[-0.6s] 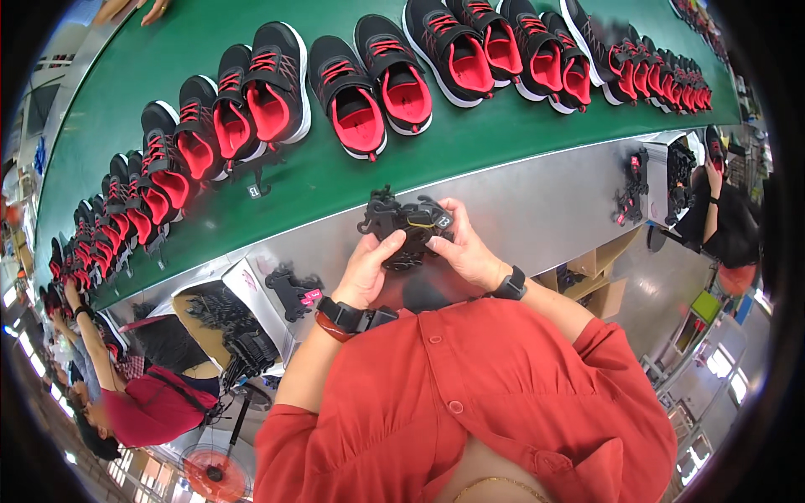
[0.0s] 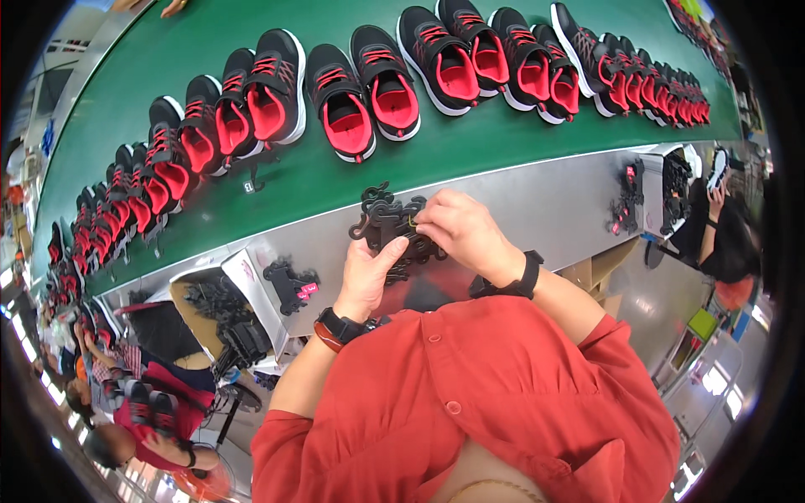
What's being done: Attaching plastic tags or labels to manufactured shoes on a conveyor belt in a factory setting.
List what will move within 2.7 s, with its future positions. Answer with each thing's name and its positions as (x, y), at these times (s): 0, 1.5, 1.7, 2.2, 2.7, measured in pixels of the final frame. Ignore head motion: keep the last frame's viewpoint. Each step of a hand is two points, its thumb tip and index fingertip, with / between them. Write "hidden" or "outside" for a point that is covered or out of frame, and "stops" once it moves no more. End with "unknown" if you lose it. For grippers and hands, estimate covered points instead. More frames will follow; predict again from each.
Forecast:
bundle of black plastic shoe hangers: (395, 231) (515, 269) (505, 260) (517, 254) (506, 249)
thin yellow rubber band: (413, 225) (533, 256) (537, 233) (543, 244) (550, 255)
left hand: (405, 239)/(397, 218) (518, 284)/(506, 253) (506, 275)/(491, 244) (518, 282)/(508, 246) (498, 239)/(510, 234)
right hand: (423, 233)/(425, 223) (530, 240)/(529, 241) (543, 227)/(543, 232) (538, 230)/(535, 235) (550, 234)/(546, 241)

